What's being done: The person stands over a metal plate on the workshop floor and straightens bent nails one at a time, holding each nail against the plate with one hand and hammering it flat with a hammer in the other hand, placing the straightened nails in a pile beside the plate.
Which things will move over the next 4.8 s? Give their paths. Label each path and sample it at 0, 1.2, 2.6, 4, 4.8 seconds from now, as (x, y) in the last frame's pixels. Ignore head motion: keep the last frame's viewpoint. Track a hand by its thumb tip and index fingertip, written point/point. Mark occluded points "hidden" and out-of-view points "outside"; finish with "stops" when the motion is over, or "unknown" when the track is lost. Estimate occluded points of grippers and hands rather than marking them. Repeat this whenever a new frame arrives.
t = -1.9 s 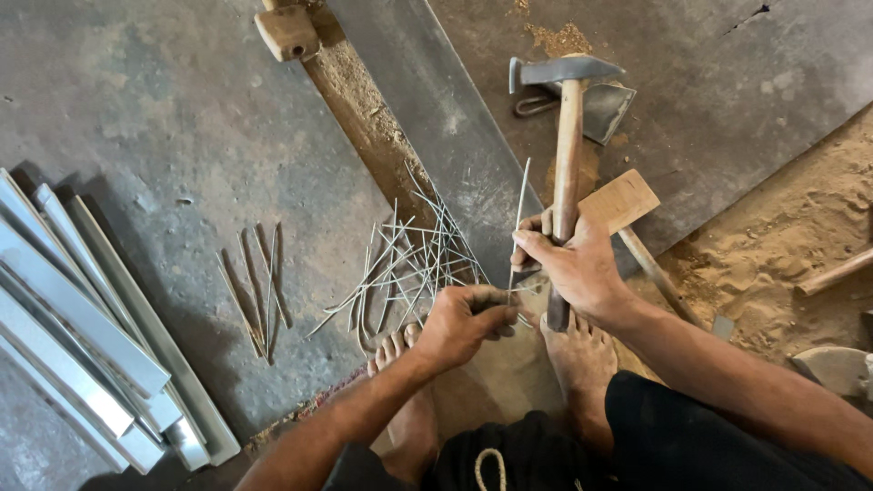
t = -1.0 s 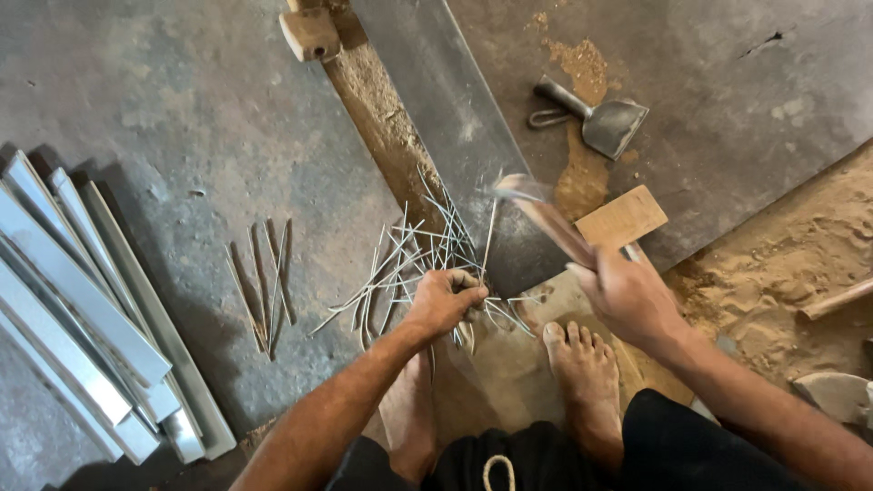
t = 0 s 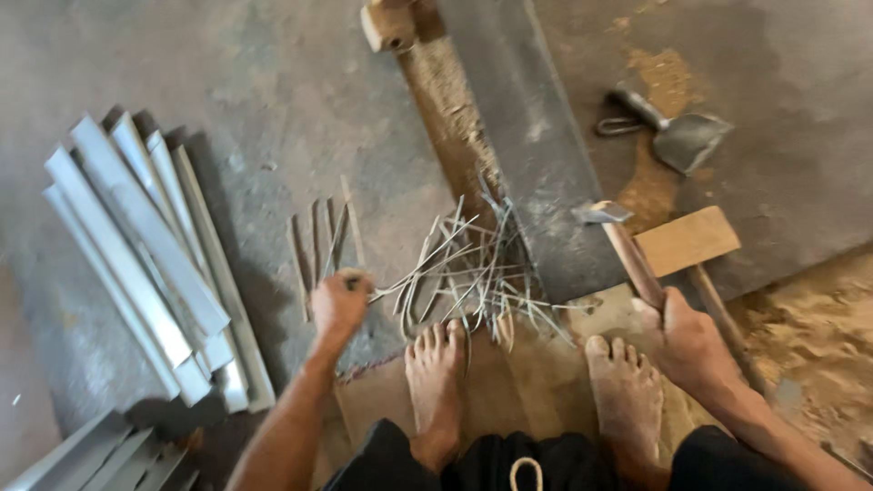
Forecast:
wooden-handled steel hammer: (630, 256) (699, 229) (601, 265) (610, 194) (686, 211)
long thin metal nail: (353, 229) (356, 249) stops
long thin metal nail: hidden (536, 235) (548, 221) (547, 241) (525, 239)
left hand: (370, 277)/(366, 276) (501, 269)/(492, 264) (513, 259)/(508, 255) (524, 298)/(528, 295) (498, 282)/(494, 280)
right hand: (639, 306)/(659, 306) (697, 291)/(705, 295) (641, 309)/(655, 308) (595, 262)/(611, 275) (698, 280)/(695, 286)

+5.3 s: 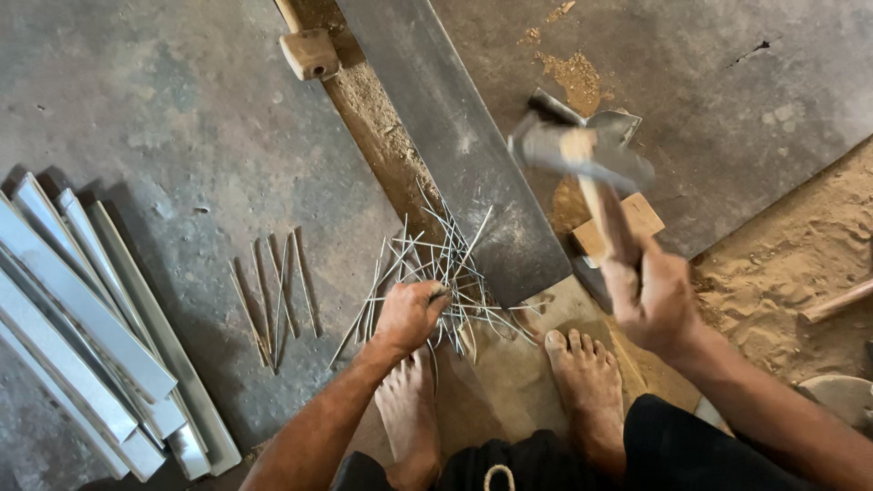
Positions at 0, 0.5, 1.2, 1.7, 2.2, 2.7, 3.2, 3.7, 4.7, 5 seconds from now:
wooden-handled steel hammer: (603, 205) (544, 235) (551, 240) (585, 236) (553, 223) (589, 187) (555, 238) (582, 254) (607, 228) (564, 245)
long thin metal nail: (471, 247) (470, 248) (492, 217) (492, 218) (484, 237) (483, 232) (477, 233) (291, 281) (291, 293) (291, 293)
left hand: (451, 298)/(444, 302) (452, 291)/(449, 291) (472, 271)/(470, 271) (480, 275)/(478, 276) (480, 291)/(481, 297) (480, 290)/(482, 296) (469, 293)/(467, 290) (331, 325)/(317, 315) (454, 273)/(451, 268) (447, 273)/(443, 273)
right hand: (605, 258)/(606, 256) (580, 274)/(596, 274) (586, 284)/(606, 281) (596, 277)/(609, 268) (588, 260)/(602, 255) (593, 241)/(606, 244) (578, 279)/(600, 270) (592, 292)/(608, 290) (624, 281)/(634, 279) (600, 280)/(609, 281)

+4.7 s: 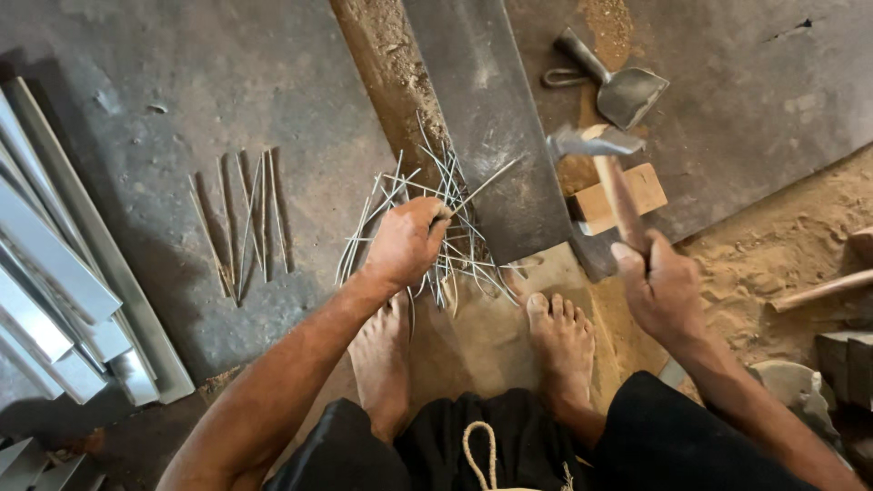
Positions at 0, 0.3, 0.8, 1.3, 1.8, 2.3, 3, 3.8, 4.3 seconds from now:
wooden-handled steel hammer: (617, 194) (569, 206) (580, 213) (553, 212) (595, 213) (561, 227) (550, 237) (550, 182) (570, 155)
long thin metal nail: (482, 187) (483, 189) (484, 187) (489, 187) (495, 186) (496, 186) (505, 176) (534, 251) (532, 217)
left hand: (449, 220)/(447, 215) (441, 219)/(437, 218) (445, 209)/(443, 210) (453, 207)/(449, 210) (444, 214)/(447, 213) (450, 207)/(450, 210) (462, 207)/(459, 206) (515, 256)/(531, 245) (505, 291)/(503, 281)
right hand: (624, 251)/(632, 251) (601, 247)/(608, 250) (590, 252)/(608, 247) (584, 262)/(598, 262) (608, 254)/(617, 257) (583, 267)/(603, 266) (577, 268)/(592, 263) (528, 265)/(536, 255) (519, 231)/(526, 237)

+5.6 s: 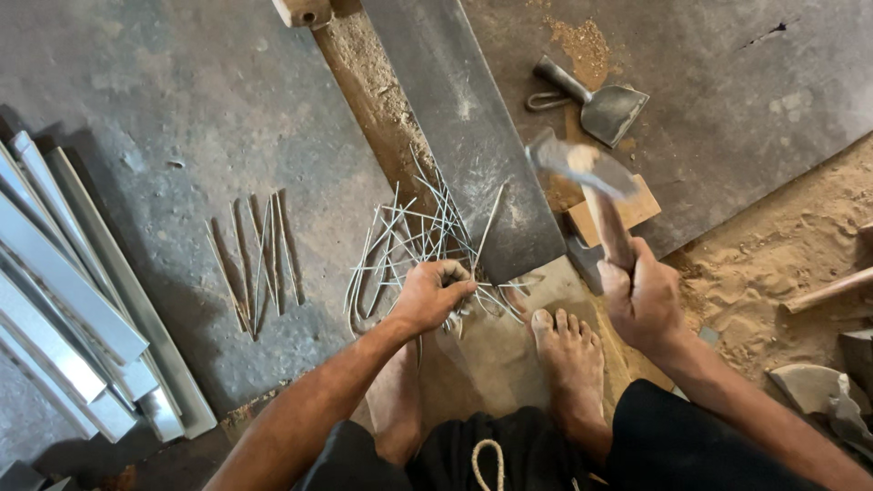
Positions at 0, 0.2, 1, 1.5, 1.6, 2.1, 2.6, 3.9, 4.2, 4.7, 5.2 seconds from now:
wooden-handled steel hammer: (603, 213) (567, 208) (572, 254) (576, 250) (575, 249) (570, 249) (591, 234) (601, 222) (583, 233) (546, 249) (552, 192)
long thin metal nail: (488, 229) (488, 223) (281, 238) (281, 252) stops
long thin metal nail: hidden hidden (374, 241) (371, 257) (373, 256) (385, 237) (457, 224) (482, 240) (482, 237) (512, 214) (526, 273)
left hand: (471, 283)/(468, 289) (473, 277)/(472, 283) (328, 257)/(328, 256) (366, 306)/(353, 307) (366, 302)/(356, 305) (376, 291)/(382, 283) (406, 277)/(414, 275) (418, 293)/(430, 273) (426, 282)/(439, 264) (445, 260)/(458, 247) (503, 266)/(510, 226)
right hand: (602, 260)/(605, 256) (589, 259)/(597, 258) (585, 289)/(597, 285) (589, 291)/(605, 290) (588, 292)/(605, 293) (585, 291)/(604, 290) (603, 278)/(614, 279) (616, 272)/(626, 258) (605, 281)/(625, 279) (585, 296)/(601, 291) (528, 271)/(535, 271)

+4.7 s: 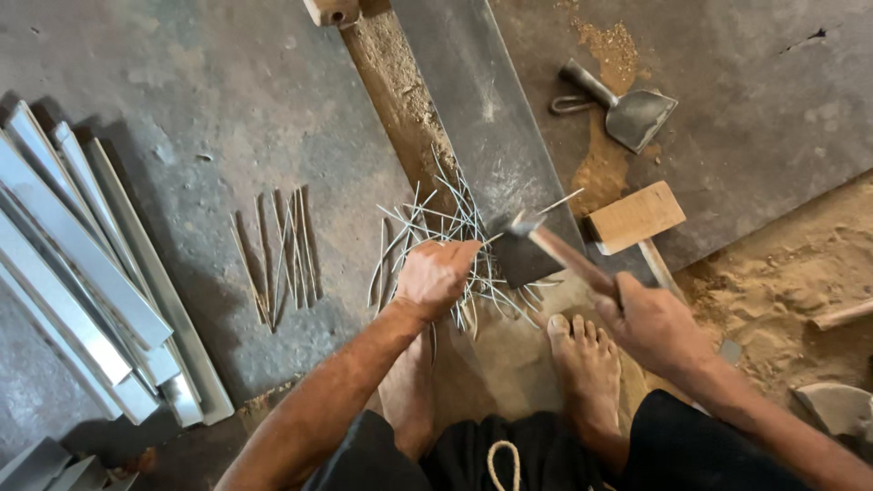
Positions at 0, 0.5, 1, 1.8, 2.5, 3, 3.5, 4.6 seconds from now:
wooden-handled steel hammer: (565, 254) (574, 196) (581, 181) (575, 214) (574, 224) (593, 231) (571, 199) (584, 239)
long thin metal nail: (532, 217) (545, 276) (508, 235) (504, 232) (504, 226) (504, 223) (489, 205) (291, 251)
left hand: (462, 261)/(477, 248) (522, 269)/(531, 229) (488, 289)/(489, 288) (485, 290)/(484, 294) (490, 275)/(492, 276) (491, 269)/(492, 272) (465, 270)/(467, 273) (369, 285)/(359, 287)
right hand: (603, 303)/(620, 298) (546, 275)/(553, 275) (578, 237)/(587, 244) (603, 265)/(611, 265) (601, 272)/(612, 270) (600, 269)/(615, 269) (588, 243)/(601, 236) (594, 279)/(612, 284)

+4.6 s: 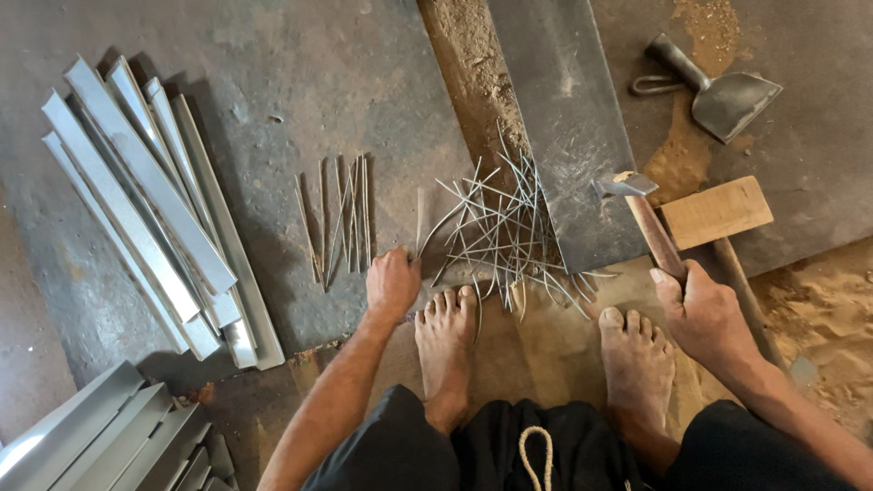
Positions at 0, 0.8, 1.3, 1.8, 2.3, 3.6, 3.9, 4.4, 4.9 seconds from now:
wooden-handled steel hammer: (652, 232) (727, 232) (660, 225) (668, 252) (651, 222) (645, 196) (784, 186) (769, 206) (734, 211)
long thin metal nail: (419, 225) (562, 211) (564, 208) (560, 206) (583, 224) (567, 216) (560, 211) (567, 216) (572, 215)
left hand: (419, 259)/(409, 260) (518, 236)/(520, 230) (526, 231)/(526, 231) (533, 219)/(532, 225) (540, 227)/(542, 221) (531, 268)/(530, 269) (529, 267)/(527, 273) stops
right hand: (658, 275)/(677, 283) (717, 274)/(723, 278) (682, 278)/(705, 277) (675, 282)/(701, 285) (660, 276)/(679, 276) (671, 251)/(686, 256) (748, 255)/(733, 264) (748, 271)/(734, 276) (729, 273)/(725, 275)

